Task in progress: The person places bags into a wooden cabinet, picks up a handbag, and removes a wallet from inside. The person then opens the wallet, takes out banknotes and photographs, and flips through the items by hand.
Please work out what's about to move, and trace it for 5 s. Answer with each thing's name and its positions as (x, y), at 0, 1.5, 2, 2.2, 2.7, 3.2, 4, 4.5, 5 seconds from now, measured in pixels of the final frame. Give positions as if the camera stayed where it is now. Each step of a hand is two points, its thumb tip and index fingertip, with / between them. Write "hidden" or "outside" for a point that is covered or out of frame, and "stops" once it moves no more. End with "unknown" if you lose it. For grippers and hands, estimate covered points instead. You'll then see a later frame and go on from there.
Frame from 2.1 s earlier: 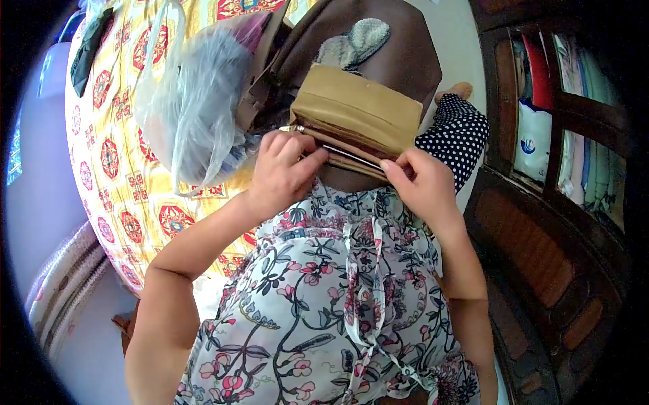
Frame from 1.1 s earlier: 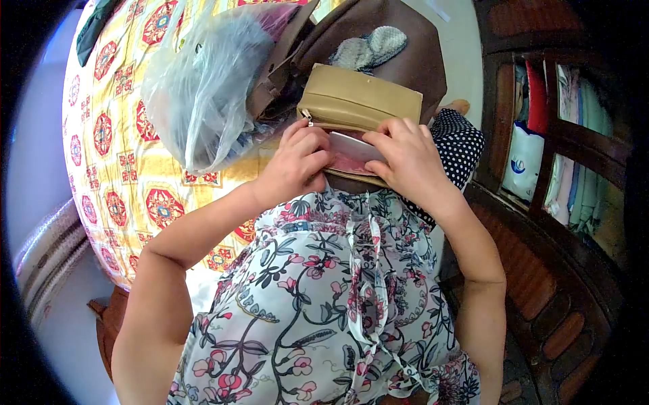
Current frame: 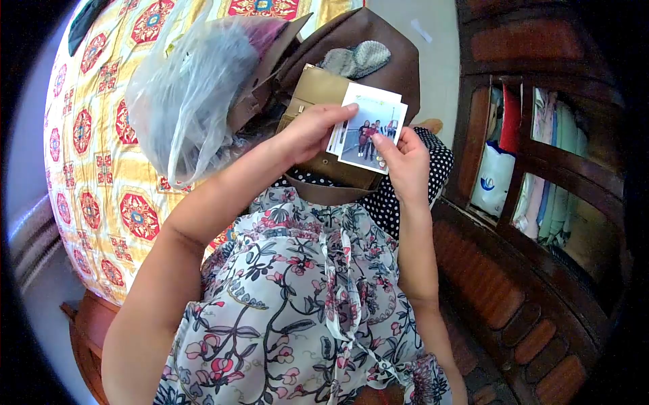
photo of a posing group: (369, 134) (372, 136) (372, 136) (373, 136) (373, 136) (374, 136) (375, 137) (394, 136) (416, 136)
left hand: (354, 111)/(364, 119) (354, 123)/(363, 124) (354, 124)/(364, 124) unknown
right hand: (378, 135)/(379, 131) (394, 154)/(390, 140) stops

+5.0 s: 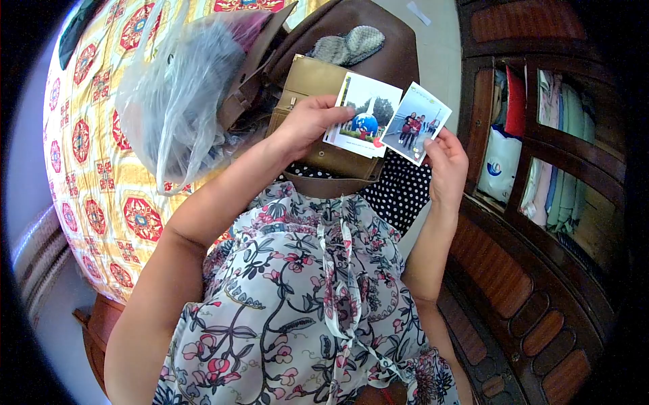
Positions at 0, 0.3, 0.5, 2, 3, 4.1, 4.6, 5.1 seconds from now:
photo of a posing group: (416, 124) (416, 123) (415, 123) (397, 121) (410, 131) (422, 120) hidden hidden
photo of a blue globe: (364, 114) (364, 114) hidden (364, 112) (378, 118) (360, 102) (403, 121) (403, 127)
right hand: (427, 141)/(427, 127) (427, 140)/(427, 126) (427, 140)/(426, 127) (409, 137)/(410, 123) (412, 130)/(408, 128) (437, 141)/(435, 132) (421, 132)/(416, 133) (421, 134)/(418, 133)

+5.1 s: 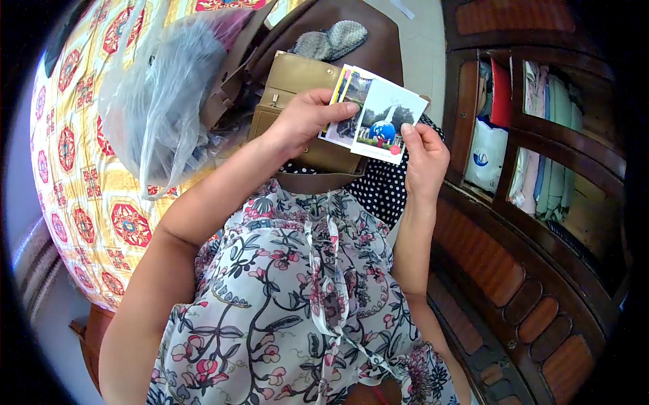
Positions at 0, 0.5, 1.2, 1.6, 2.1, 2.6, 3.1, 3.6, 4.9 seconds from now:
photo of a blue globe: (388, 120) (433, 122) (400, 121) (399, 121) (399, 121) hidden hidden hidden hidden
photo of a building: (351, 107) (352, 101) (363, 104) (361, 105) (364, 106) (370, 107) (371, 108) (372, 109) (411, 112)
left hand: (354, 106)/(361, 106) (339, 96)/(346, 96) (350, 100)/(358, 100) (350, 99)/(357, 100) (351, 100)/(357, 99) (353, 98)/(361, 98) (340, 89)/(354, 94) (343, 95)/(355, 102) (340, 92)/(350, 95)
right hand: (407, 127)/(404, 126) (449, 132)/(446, 133) (412, 123)/(411, 123) (408, 122)/(422, 111) (402, 126)/(397, 119) (390, 122)/(390, 125) (391, 123)/(390, 125) (393, 123)/(390, 125) (430, 128)/(429, 126)

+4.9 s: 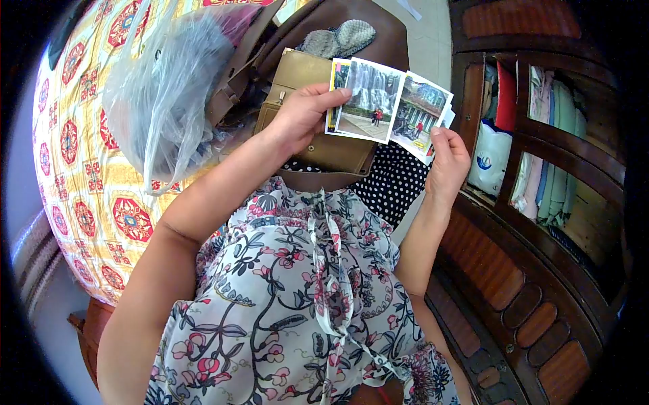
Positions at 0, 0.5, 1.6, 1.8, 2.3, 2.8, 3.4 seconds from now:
photo of a waterfall: (370, 100) (371, 102) (376, 108) (376, 108) (379, 111) (381, 112) (428, 118)
yellow-bordered photo: (339, 95) (339, 97) (345, 94) (345, 94) (348, 94) (350, 96) (366, 102)
left hand: (347, 91)/(357, 95) (349, 93)/(357, 97) (354, 98)/(363, 100) (356, 98)/(362, 99) (358, 101)/(364, 101) (346, 93)/(359, 98) (344, 93)/(356, 97)
right hand: (436, 129)/(435, 128) (422, 128)/(419, 127) (408, 125)/(405, 125) (406, 124)/(403, 126) (402, 124)/(401, 127) (404, 123)/(402, 127) (445, 133)/(442, 133)

